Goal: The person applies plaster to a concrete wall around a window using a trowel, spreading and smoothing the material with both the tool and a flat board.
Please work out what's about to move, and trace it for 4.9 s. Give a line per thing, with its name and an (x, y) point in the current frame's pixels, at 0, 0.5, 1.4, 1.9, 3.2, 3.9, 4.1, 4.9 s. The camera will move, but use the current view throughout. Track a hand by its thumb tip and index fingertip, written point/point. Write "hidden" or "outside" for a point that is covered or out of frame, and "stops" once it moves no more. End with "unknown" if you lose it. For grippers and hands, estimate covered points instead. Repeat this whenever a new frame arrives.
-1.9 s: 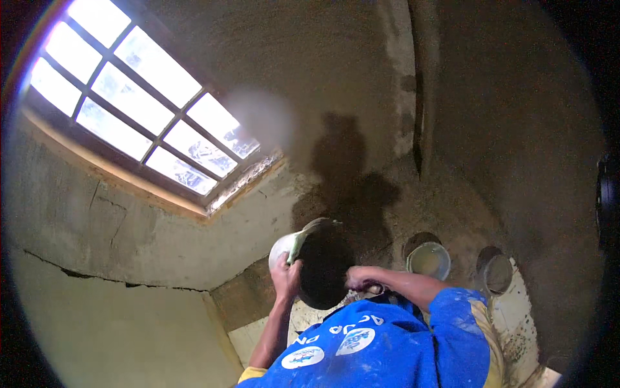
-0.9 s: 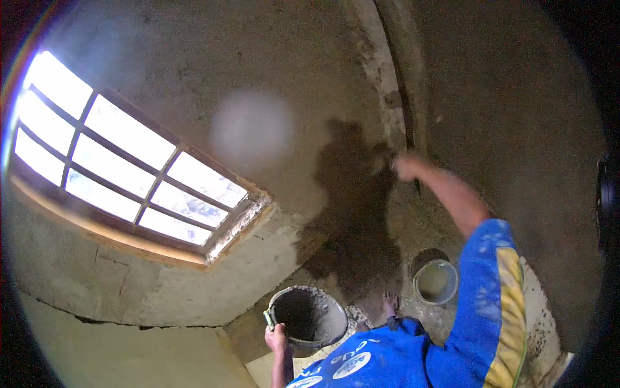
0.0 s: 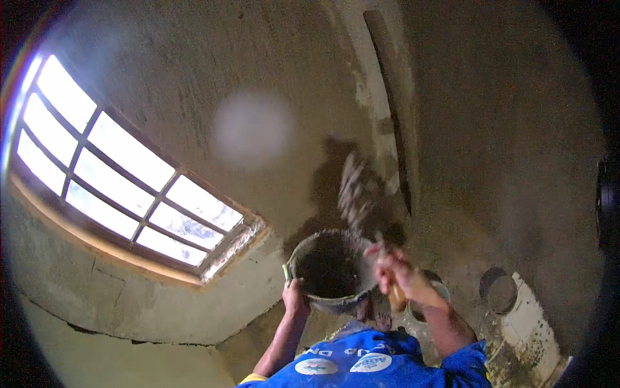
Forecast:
grey mortar bucket with green handle: (332, 270) (313, 281) (364, 250) (327, 286) (306, 280) (315, 283) (338, 257) (310, 282)
metal trowel with wooden handle: (368, 223) (400, 160) (393, 181) outside outside (353, 250) (356, 221) outside
left hand: (303, 278)/(303, 275) (282, 285)/(281, 286) (331, 261)/(329, 260) (305, 296)/(303, 301) (283, 299)/(282, 302) (299, 287)/(289, 281) (334, 260)/(326, 256) (289, 294)/(286, 294)
right hand: (386, 257)/(375, 254) (398, 160)/(397, 159) (414, 211)/(400, 214) (384, 6)/(384, 3) outside (367, 265)/(373, 261) (377, 278)/(380, 278) outside

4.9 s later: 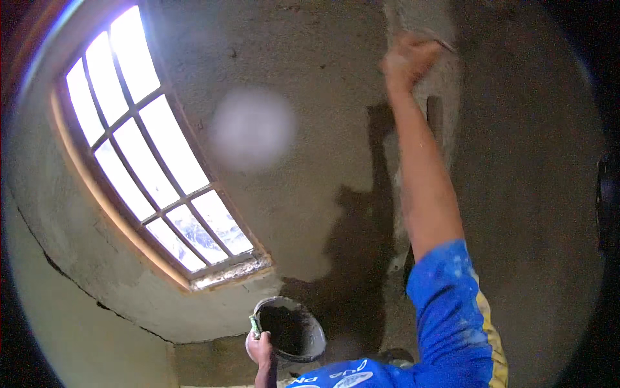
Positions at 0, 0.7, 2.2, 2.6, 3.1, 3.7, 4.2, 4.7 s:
grey mortar bucket with green handle: (288, 331) (331, 316) (323, 315) (323, 296) (283, 336) (326, 310) (296, 309) (288, 334)
metal trowel with wooden handle: (431, 41) hidden hidden (339, 297) (324, 176) (367, 209) (413, 245) (318, 322)
left hand: (265, 335)/(262, 333) (334, 319)/(329, 311) (321, 321)/(316, 309) (288, 303)/(287, 299) (263, 332)/(261, 334) (324, 320)/(320, 318) (267, 319)/(264, 317) (264, 335)/(261, 335)
right hand: (391, 44)/(401, 46) (349, 346)/(349, 347) (350, 343)/(349, 336) (367, 319)/(351, 320) (347, 199)/(348, 198) (334, 354)/(337, 355) (385, 277)/(379, 268) (335, 344)/(339, 340)

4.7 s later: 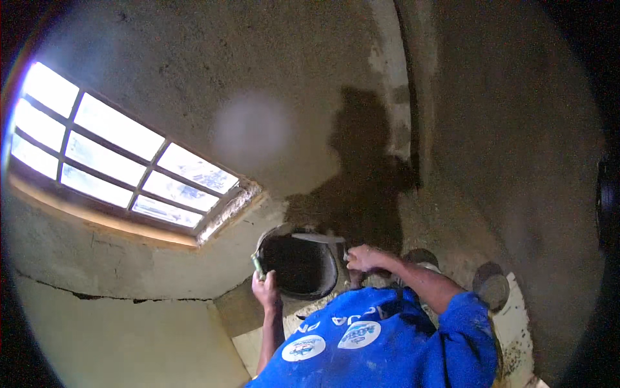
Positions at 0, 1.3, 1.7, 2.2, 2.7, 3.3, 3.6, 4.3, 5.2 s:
grey mortar bucket with green handle: (296, 264) (303, 233) (292, 270) (387, 256) (394, 248) stops
metal trowel with wooden handle: (327, 242) (449, 126) (347, 225) (401, 270) (407, 258) (402, 259) (402, 259) (402, 259) hidden
flat wooden plastering float: hidden hidden hidden (298, 268) (298, 268) (306, 260) (310, 271) (250, 197) (174, 30)
small pale water bucket: (424, 271) (424, 271) (424, 271) (424, 271) (424, 271) (429, 290) (421, 290) (417, 284) hidden
left hand: (272, 272)/(268, 273) (269, 252)/(268, 247) (271, 275)/(268, 270) (369, 258)/(361, 255) (355, 267)/(351, 266) (296, 281)/(290, 277) (310, 285)/(306, 283) (287, 236)/(269, 233) (127, 13)/(117, 13)
right hand: (349, 263)/(354, 257) (423, 151)/(425, 141) (364, 247)/(367, 243) (391, 278)/(394, 273) (401, 262)/(406, 256) (423, 299)/(427, 297) (425, 302)/(427, 302) (432, 270)/(432, 264) (435, 247)/(436, 244)

